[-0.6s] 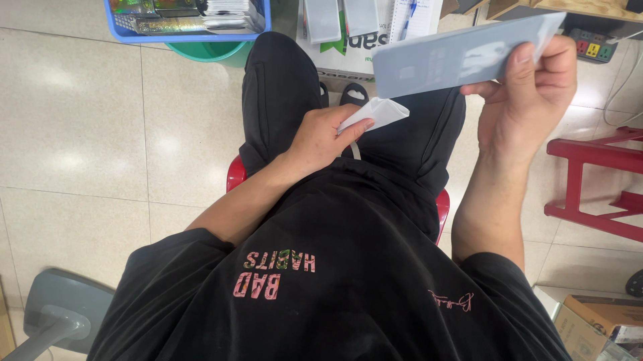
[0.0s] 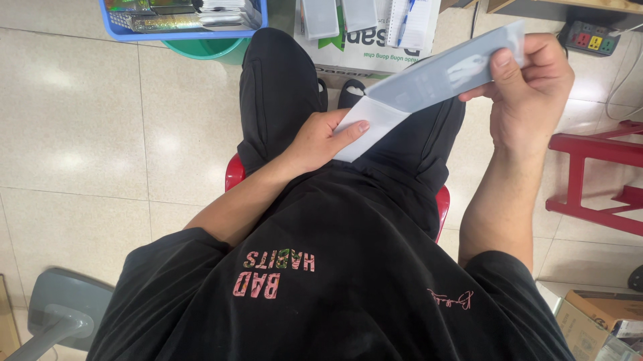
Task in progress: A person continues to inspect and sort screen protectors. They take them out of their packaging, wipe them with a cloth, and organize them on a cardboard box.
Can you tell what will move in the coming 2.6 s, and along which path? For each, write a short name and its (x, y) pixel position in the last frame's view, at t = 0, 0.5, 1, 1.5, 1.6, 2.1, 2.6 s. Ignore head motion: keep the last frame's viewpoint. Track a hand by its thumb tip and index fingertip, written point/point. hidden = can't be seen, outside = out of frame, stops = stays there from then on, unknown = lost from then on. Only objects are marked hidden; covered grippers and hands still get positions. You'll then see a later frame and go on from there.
screen protector in translucent film: (444, 70) (429, 77) (412, 90) (378, 107) (363, 119) (337, 72) outside
white paper sleeve: (366, 128) (359, 135) (355, 141) (362, 139) (356, 139) (338, 78) outside
left hand: (367, 130)/(365, 141) (358, 124)/(355, 144) (361, 128)/(366, 133) (373, 124)/(376, 130) (372, 120)/(374, 125) (329, 46)/(325, 23) (318, 41)/(306, 31)
right hand: (504, 56)/(506, 58) (479, 60)/(483, 64) (460, 66)/(460, 67) (398, 94)/(401, 83) (379, 108)/(380, 97) (355, 101)/(357, 92) (364, 2)/outside

